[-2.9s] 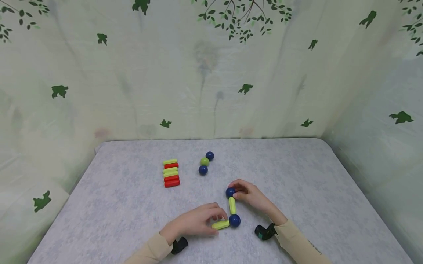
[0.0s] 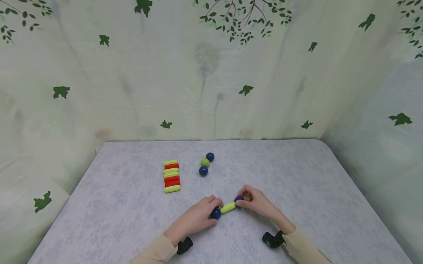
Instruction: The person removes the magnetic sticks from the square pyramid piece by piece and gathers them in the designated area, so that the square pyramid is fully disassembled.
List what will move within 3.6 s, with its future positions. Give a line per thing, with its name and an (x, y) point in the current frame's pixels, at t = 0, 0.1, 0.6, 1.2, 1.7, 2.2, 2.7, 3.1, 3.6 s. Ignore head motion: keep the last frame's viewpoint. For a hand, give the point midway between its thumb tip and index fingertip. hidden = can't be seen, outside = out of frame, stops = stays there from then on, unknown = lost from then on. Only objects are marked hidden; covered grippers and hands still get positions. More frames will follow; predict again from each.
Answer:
blue magnetic ball: (215, 213) (216, 212) (211, 197) (208, 171) (208, 167) (205, 167) stops
yellow-green magnetic stick: (228, 208) (228, 208) (228, 204) (228, 204) (228, 204) (228, 204) (228, 204) (218, 205) hidden
blue magnetic ball: (203, 171) (203, 171) (203, 171) (200, 165) (198, 160) (195, 159) stops
green magnetic ball: (205, 163) (205, 163) (205, 163) (205, 160) (203, 154) stops
left hand: (215, 215) (215, 213) (210, 198) (206, 171) (205, 168) (217, 206) (220, 206) (209, 205) unknown

